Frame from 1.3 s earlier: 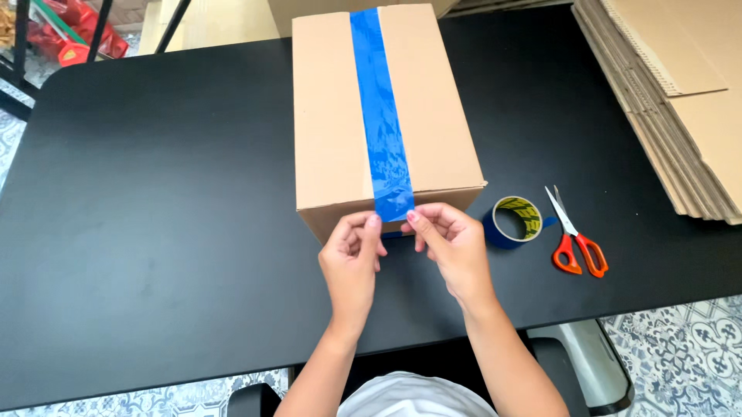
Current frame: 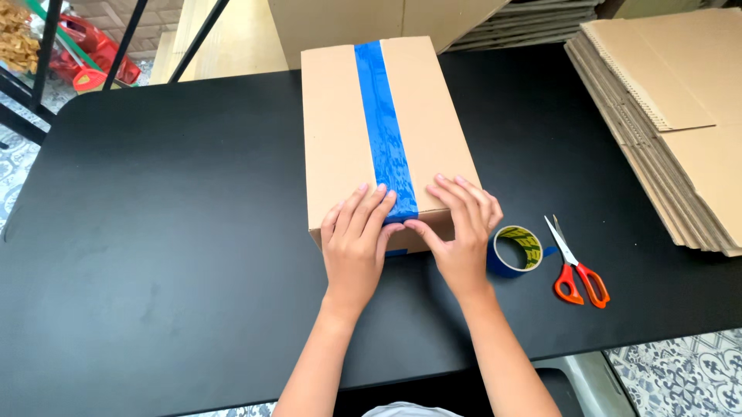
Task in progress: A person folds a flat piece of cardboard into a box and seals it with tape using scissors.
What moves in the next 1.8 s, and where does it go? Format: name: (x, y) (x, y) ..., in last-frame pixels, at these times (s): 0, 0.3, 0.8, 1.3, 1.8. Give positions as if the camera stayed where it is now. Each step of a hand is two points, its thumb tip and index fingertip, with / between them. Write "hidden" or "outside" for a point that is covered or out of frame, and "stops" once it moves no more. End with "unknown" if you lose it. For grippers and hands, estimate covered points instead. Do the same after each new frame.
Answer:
cardboard box sealed with blue tape: (386, 141) (392, 149) (334, 159) (340, 157) (365, 150)
left hand: (403, 222)/(393, 193) (408, 243)/(391, 204) (231, 207)/(223, 177) (270, 234)/(231, 193) (250, 219)/(241, 186)
right hand: (402, 220)/(429, 187) (403, 238)/(427, 202) (460, 216)/(467, 189) (461, 140)/(467, 119) (466, 192)/(479, 177)

